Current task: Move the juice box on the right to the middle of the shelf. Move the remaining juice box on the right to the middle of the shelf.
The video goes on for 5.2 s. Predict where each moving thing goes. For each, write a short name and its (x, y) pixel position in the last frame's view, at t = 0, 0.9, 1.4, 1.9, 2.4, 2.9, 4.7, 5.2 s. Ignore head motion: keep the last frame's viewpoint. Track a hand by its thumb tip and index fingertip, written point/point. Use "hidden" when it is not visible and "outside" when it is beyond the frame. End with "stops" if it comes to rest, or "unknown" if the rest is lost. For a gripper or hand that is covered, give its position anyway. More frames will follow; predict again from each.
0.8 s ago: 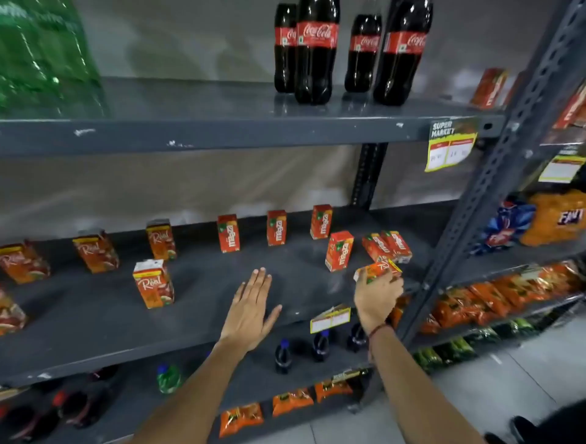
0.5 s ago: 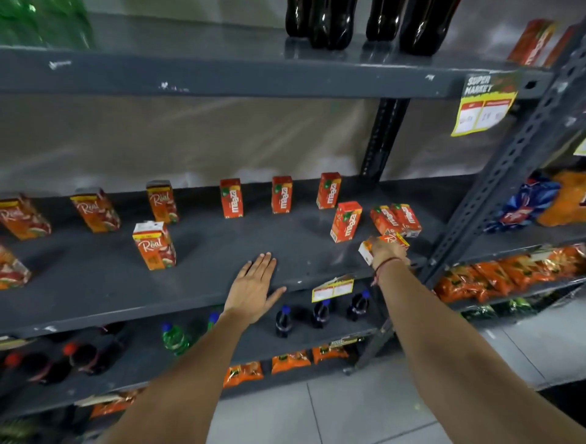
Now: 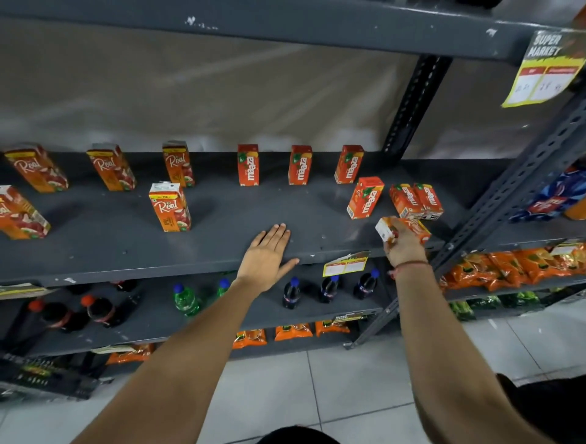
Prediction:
orange Real juice box: (403, 229) (114, 209) (108, 210) stops
red Maaza juice box: (406, 201) (406, 201) (406, 201) (406, 201) (406, 201) (394, 204) (318, 198) (318, 198)
red Maaza juice box: (428, 200) (428, 200) (428, 200) (428, 200) (428, 200) (428, 200) hidden (394, 216)
left hand: (297, 255)/(286, 226) (104, 269)/(99, 257) (115, 270)/(110, 254) (283, 252)/(278, 230) (306, 249)/(293, 230) (312, 255)/(293, 229) stops
right hand: (393, 225)/(399, 232) (99, 230)/(123, 202) (136, 246)/(146, 226) (364, 216)/(367, 217) (402, 190)/(413, 194) (388, 197)/(401, 205) unknown

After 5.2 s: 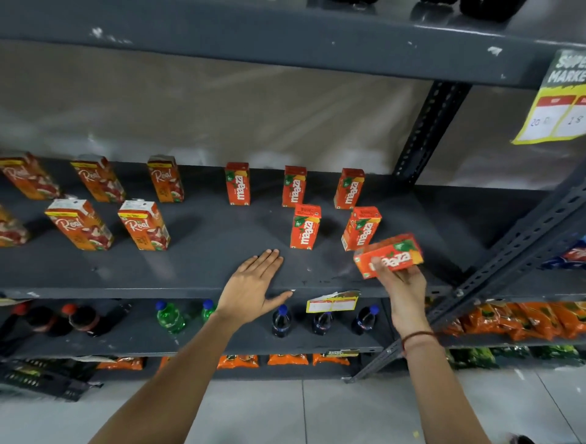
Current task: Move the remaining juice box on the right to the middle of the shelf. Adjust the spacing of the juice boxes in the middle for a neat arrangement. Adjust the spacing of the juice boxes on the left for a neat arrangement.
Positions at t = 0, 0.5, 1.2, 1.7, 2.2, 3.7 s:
red Maaza juice box: (305, 227) (305, 227) (306, 228) (298, 229) (299, 231) (285, 228)
red Maaza juice box: (388, 255) (241, 230) (238, 231) stops
left hand: (289, 291)/(276, 258) (240, 291)/(231, 271) (245, 254)/(233, 232) (239, 251)/(232, 231) (240, 252)/(233, 230) (104, 244)/(84, 243)
right hand: (373, 262)/(382, 252) (234, 242)/(247, 223) (293, 252)/(311, 225) (284, 253)/(295, 231) (286, 255)/(297, 233) (151, 248)/(168, 231)

